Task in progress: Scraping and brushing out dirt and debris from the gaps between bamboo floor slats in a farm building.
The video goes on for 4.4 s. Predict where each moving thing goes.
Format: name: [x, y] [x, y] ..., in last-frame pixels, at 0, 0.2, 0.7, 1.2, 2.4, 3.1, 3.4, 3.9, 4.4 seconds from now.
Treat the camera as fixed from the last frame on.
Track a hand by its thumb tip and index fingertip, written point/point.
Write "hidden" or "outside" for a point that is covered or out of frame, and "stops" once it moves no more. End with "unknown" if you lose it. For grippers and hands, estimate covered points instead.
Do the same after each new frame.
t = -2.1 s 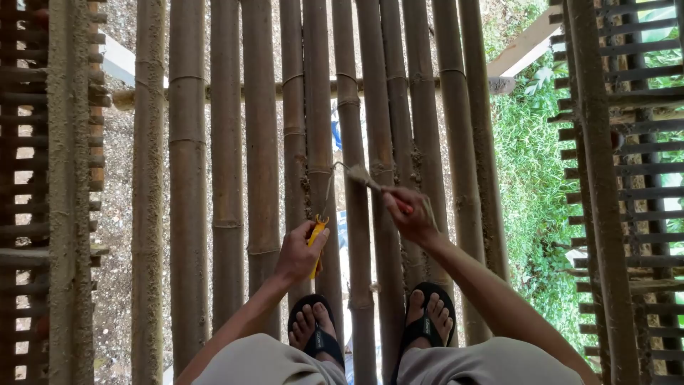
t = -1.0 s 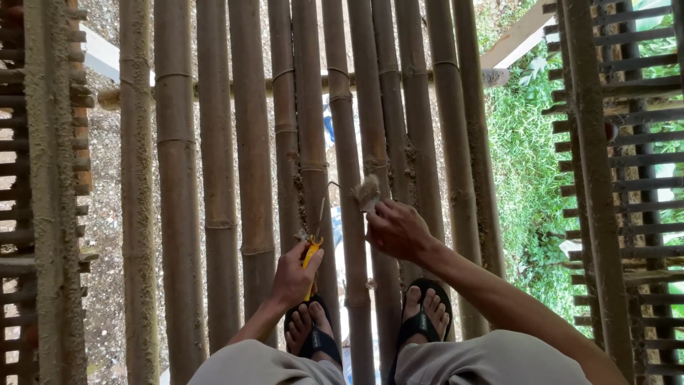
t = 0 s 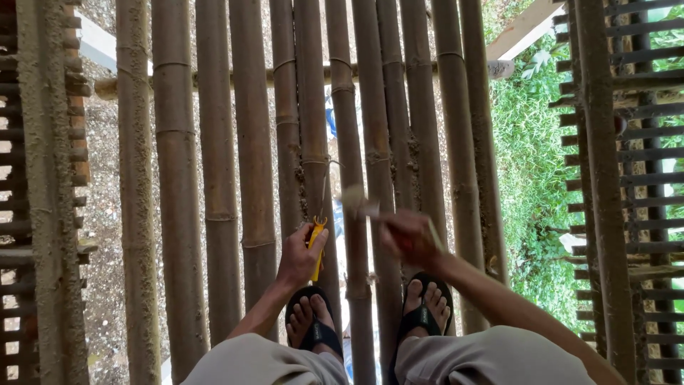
yellow-handled metal hook scraper: [320, 221] [323, 216] [335, 204] [370, 160] [391, 197] [378, 258] [363, 233] [390, 166] [388, 210]
red-handled paintbrush: [373, 212] [376, 220] [401, 143] [421, 159] [443, 215] [423, 189] [419, 163] [420, 208] [445, 197]
left hand: [327, 231]/[327, 235] [328, 224]/[329, 229] [344, 211]/[343, 216] [376, 170]/[372, 176] [406, 213]/[389, 205] [380, 274]/[374, 270] [368, 249]/[362, 248] [400, 181]/[390, 182] [396, 222]/[389, 224]
right hand: [379, 236]/[375, 226] [378, 231]/[378, 228] [407, 151]/[403, 149] [425, 153]/[417, 167] [440, 218]/[433, 214] [423, 183]/[422, 198] [419, 164]/[412, 168] [415, 207]/[414, 214] [451, 196]/[442, 206]

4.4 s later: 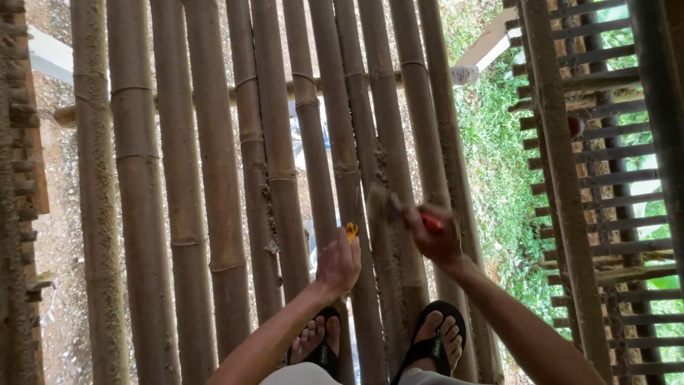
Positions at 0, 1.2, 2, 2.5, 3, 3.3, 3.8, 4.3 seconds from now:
yellow-handled metal hook scraper: [352, 227] [329, 202] [366, 242] [367, 243] [346, 271] [332, 225] [352, 184] [353, 215]
red-handled paintbrush: [404, 212] [369, 191] [407, 259] [422, 189] [394, 195] [406, 195] [393, 247] [399, 253]
left hand: [358, 239]/[354, 240] [339, 218]/[334, 217] [372, 257]/[371, 259] [376, 258]/[370, 255] [350, 285]/[352, 288] [342, 240]/[338, 239] [361, 196]/[355, 199] [360, 223]/[359, 232]
right hand: [410, 210]/[402, 221] [367, 195]/[369, 204] [413, 258]/[404, 260] [428, 191]/[425, 198] [394, 197]/[390, 206] [406, 199]/[406, 203] [399, 265]/[401, 262] [400, 267]/[398, 260]

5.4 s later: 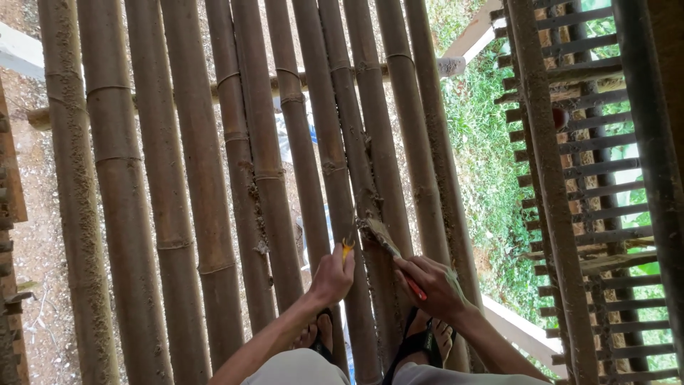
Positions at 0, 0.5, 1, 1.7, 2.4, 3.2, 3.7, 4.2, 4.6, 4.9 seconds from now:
yellow-handled metal hook scraper: [348, 243] [348, 267] [349, 270] [341, 230] [343, 180] [350, 256] [344, 276] [324, 289] [310, 266] [319, 228]
red-handled paintbrush: [395, 257] [399, 268] [400, 269] [397, 267] [399, 265] [403, 272] [410, 274] [365, 117] [390, 203] [377, 184]
left hand: [352, 254]/[357, 261] [354, 278]/[356, 288] [353, 281]/[354, 291] [345, 239]/[351, 251] [348, 188]/[350, 196] [356, 265]/[357, 272] [348, 286]/[346, 296] [327, 301]/[325, 309] [318, 274]/[315, 287] [332, 241]/[326, 247]
right hand: [397, 274]/[394, 261] [398, 285]/[395, 271] [400, 285]/[397, 274] [399, 282]/[395, 271] [401, 278]/[397, 269] [404, 284]/[399, 273] [415, 285]/[409, 275] [369, 129]/[366, 120] [391, 208]/[394, 216] [375, 197]/[377, 195]

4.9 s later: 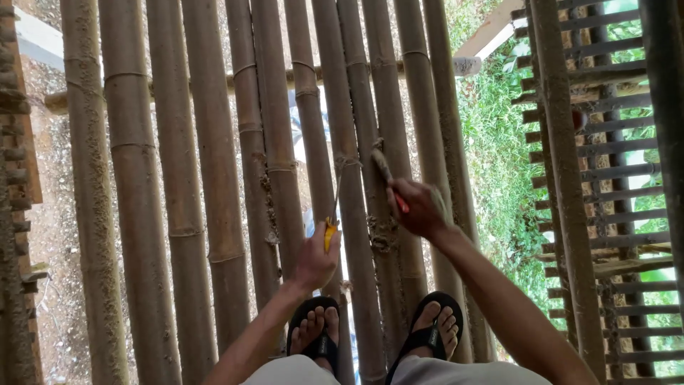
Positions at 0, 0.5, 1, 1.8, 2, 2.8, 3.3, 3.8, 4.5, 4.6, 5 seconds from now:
yellow-handled metal hook scraper: [331, 222] [361, 167] [366, 191] [374, 245] [368, 267] [373, 236] [365, 288] [340, 249] [369, 239] [366, 265] [341, 286]
red-handled paintbrush: [390, 182] [405, 271] [405, 271] [405, 271] [405, 272] [405, 273] [414, 192] [410, 237] [425, 260] [427, 239] [391, 218]
left hand: [343, 236]/[337, 242] [364, 172]/[365, 183] [369, 194]/[373, 203] [377, 256]/[379, 266] [374, 279]/[367, 283] [374, 246]/[378, 255] [369, 300]/[364, 300] [344, 262]/[344, 264] [370, 247]/[374, 259] [372, 276]/[368, 281] [344, 295]/[340, 297]
right hand: [388, 194]/[390, 192] [405, 284]/[401, 277] [406, 283]/[402, 275] [406, 283]/[403, 276] [406, 284]/[402, 276] [405, 284]/[403, 277] [415, 199]/[411, 199] [409, 241]/[410, 251] [427, 266]/[422, 266] [433, 245]/[427, 245] [393, 223]/[388, 226]

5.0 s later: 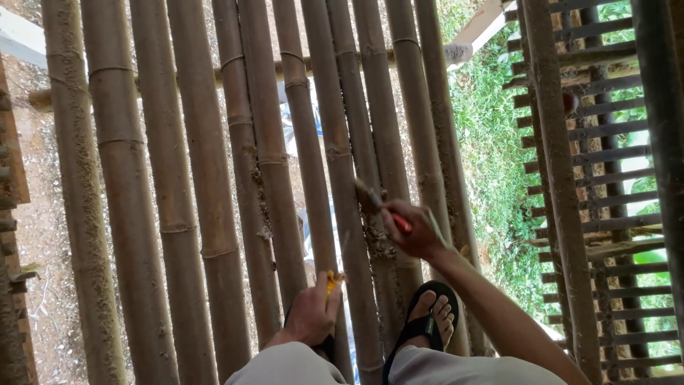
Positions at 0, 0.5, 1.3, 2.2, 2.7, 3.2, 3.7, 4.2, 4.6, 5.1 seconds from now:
yellow-handled metal hook scraper: [335, 278] [341, 248] [338, 271] [351, 264] [370, 266] [357, 270] [367, 259] [367, 271] [358, 258] [362, 266]
red-handled paintbrush: [384, 207] [393, 237] [395, 280] [404, 279] [443, 265] [417, 273] [443, 266] [437, 264] [430, 265] [420, 273]
left hand: [338, 286]/[334, 289] [346, 259]/[340, 261] [341, 283]/[335, 285] [353, 275]/[350, 282] [373, 278]/[368, 284] [361, 279]/[357, 289] [372, 270]/[366, 274] [370, 280]/[363, 291] [361, 270]/[356, 277] [365, 276]/[363, 286]
right hand: [385, 213]/[380, 216] [394, 244]/[386, 240] [396, 293]/[392, 288] [404, 293]/[404, 289] [441, 275]/[440, 269] [414, 284]/[414, 282] [442, 275]/[441, 272] [435, 275]/[433, 267] [427, 277]/[426, 271] [417, 282]/[418, 284]

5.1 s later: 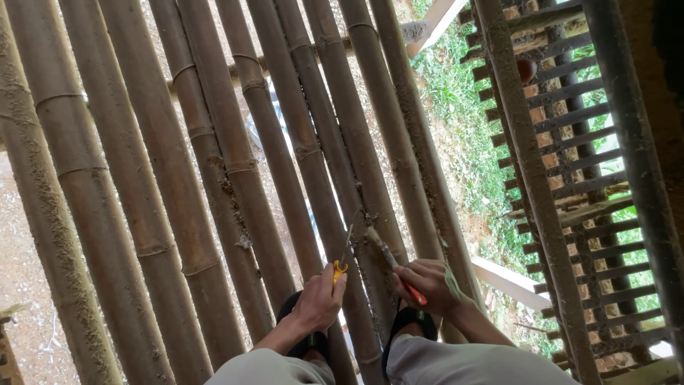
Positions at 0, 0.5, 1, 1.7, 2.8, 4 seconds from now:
yellow-handled metal hook scraper: [340, 266] [346, 257] [342, 263] [343, 264] [372, 227] [337, 212]
red-handled paintbrush: [395, 266] [421, 250] [415, 245] [422, 223] [424, 221] [410, 187]
left hand: [344, 275]/[344, 285] [352, 268]/[350, 272] [346, 274]/[344, 284] [350, 273]/[345, 278] [384, 240]/[373, 240] [346, 224]/[342, 229]
right hand: [393, 276]/[395, 277] [420, 262]/[419, 258] [413, 257]/[412, 251] [422, 235]/[421, 229] [426, 226]/[422, 223] [409, 187]/[411, 194]

